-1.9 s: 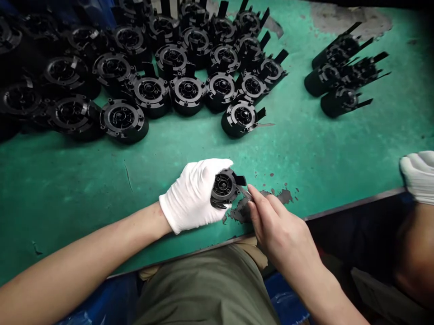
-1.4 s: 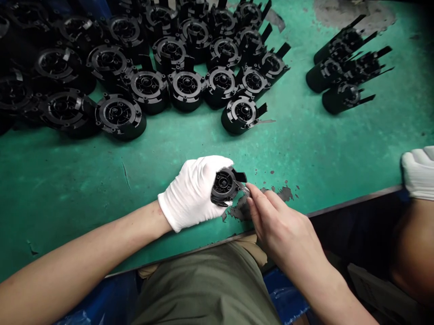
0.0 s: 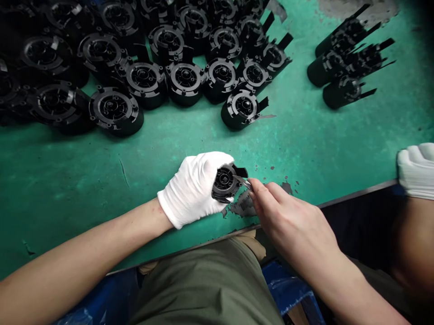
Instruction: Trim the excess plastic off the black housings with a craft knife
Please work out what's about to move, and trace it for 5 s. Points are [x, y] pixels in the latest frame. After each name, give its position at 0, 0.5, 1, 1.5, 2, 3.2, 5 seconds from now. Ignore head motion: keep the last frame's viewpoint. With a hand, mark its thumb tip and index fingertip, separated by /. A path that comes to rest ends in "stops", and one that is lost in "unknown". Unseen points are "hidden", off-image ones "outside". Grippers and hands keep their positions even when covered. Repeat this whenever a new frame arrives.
black round plastic housing: [225, 181] [224, 180] [226, 181] [227, 182] [229, 181] [224, 176] [338, 148]
metal craft knife: [246, 183] [246, 182] [264, 195] [249, 172] [282, 186] [249, 166] hidden
left hand: [231, 195]/[232, 160] [231, 195]/[230, 160] [231, 195]/[235, 158] [230, 204]/[243, 152] [230, 208]/[238, 146] [231, 189]/[219, 167] [215, 162]/[214, 137]
right hand: [261, 198]/[252, 181] [276, 202]/[251, 180] [267, 197]/[253, 197] [264, 173]/[246, 165] [267, 182]/[250, 177] [275, 166]/[251, 164] [307, 160]/[342, 113]

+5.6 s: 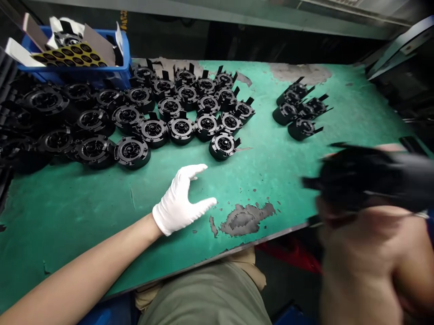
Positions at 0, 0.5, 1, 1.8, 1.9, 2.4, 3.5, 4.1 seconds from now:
black round plastic housing: [246, 187] [211, 197] [209, 195] [209, 196] [209, 196] [210, 196] [213, 198] [212, 200]
metal craft knife: hidden [239, 192] [242, 195] [238, 194] [237, 194] [231, 210] [233, 213] [227, 213]
left hand: [215, 203]/[204, 167] [219, 216]/[214, 176] [213, 212]/[212, 174] [184, 171]/[190, 165] [202, 192]/[197, 167] [219, 233]/[202, 183] [219, 226]/[218, 178] [226, 235]/[212, 194]

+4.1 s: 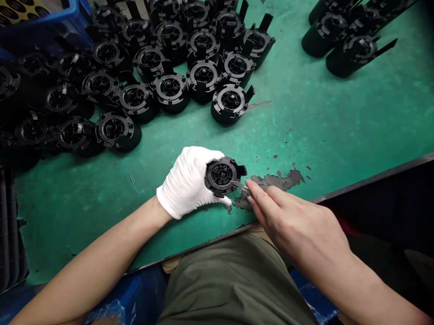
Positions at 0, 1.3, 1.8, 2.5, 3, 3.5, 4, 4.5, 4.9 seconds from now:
black round plastic housing: [222, 175] [223, 175] [225, 171] [224, 171] [224, 171] [226, 173] [211, 164] [201, 173] [202, 173]
metal craft knife: [243, 188] [244, 188] [257, 176] [249, 174] [248, 177] [268, 168] [263, 167] [254, 170] [257, 170]
left hand: [243, 213]/[223, 168] [240, 211]/[223, 165] [234, 201]/[222, 159] [235, 197]/[221, 156] [234, 198]/[221, 157] [238, 192]/[225, 156] [199, 162]/[200, 134] [162, 140]/[172, 130] [210, 174]/[192, 143]
right hand: [256, 200]/[250, 185] [276, 202]/[251, 183] [270, 185]/[258, 171] [263, 182]/[256, 169] [284, 182]/[258, 172] [273, 178]/[262, 169] [267, 176]/[256, 165] [260, 179]/[251, 168] [261, 179]/[253, 168]

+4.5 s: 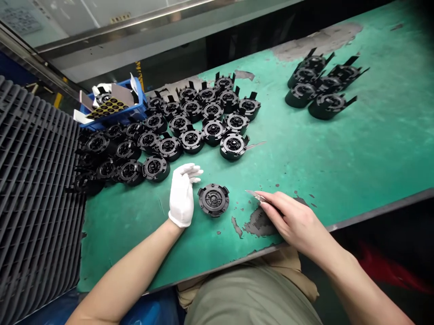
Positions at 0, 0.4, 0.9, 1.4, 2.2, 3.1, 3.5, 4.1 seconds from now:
black round plastic housing: [214, 200] [214, 199] [216, 213] [217, 226] stops
metal craft knife: [258, 198] [260, 198] [258, 208] [243, 234] [233, 232] [230, 236] [231, 235] [230, 240]
left hand: [187, 175]/[192, 168] [220, 200]/[207, 176] [208, 222]/[219, 191] [230, 246]/[221, 205] [232, 258]/[220, 206] stops
right hand: [264, 205]/[256, 196] [264, 206]/[256, 196] [265, 216]/[258, 211] [259, 240]/[245, 235] [252, 240]/[242, 240] [238, 242]/[247, 254] [236, 239]/[249, 253] [253, 249]/[246, 254]

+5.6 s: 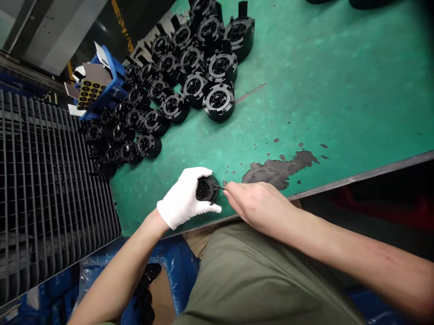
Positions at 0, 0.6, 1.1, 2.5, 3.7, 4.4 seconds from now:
black round plastic housing: [207, 189] [201, 184] [209, 191] [215, 186] stops
metal craft knife: [222, 188] [226, 178] [222, 175] [214, 178] [215, 179] [239, 206]
left hand: [222, 214]/[210, 173] [218, 203]/[189, 184] [213, 197]/[199, 183] [218, 192]/[214, 190] [220, 191]/[215, 189] [220, 191]/[216, 185]
right hand: [230, 195]/[236, 202] [234, 181]/[223, 178] [226, 179]/[217, 173] [236, 177]/[216, 175] [240, 176]/[218, 175] [243, 205]/[221, 197]

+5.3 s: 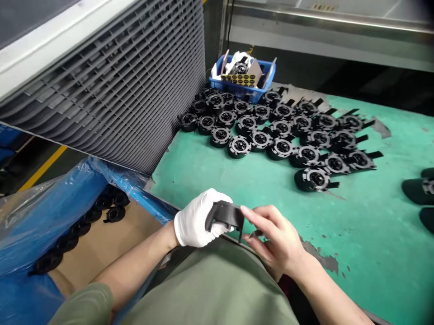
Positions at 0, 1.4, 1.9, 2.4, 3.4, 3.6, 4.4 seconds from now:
metal craft knife: [250, 237] hidden [368, 190] hidden hidden hidden [282, 223]
black round plastic housing: [359, 162] [359, 162] [359, 162] [356, 162] [259, 215] [247, 206] [252, 207]

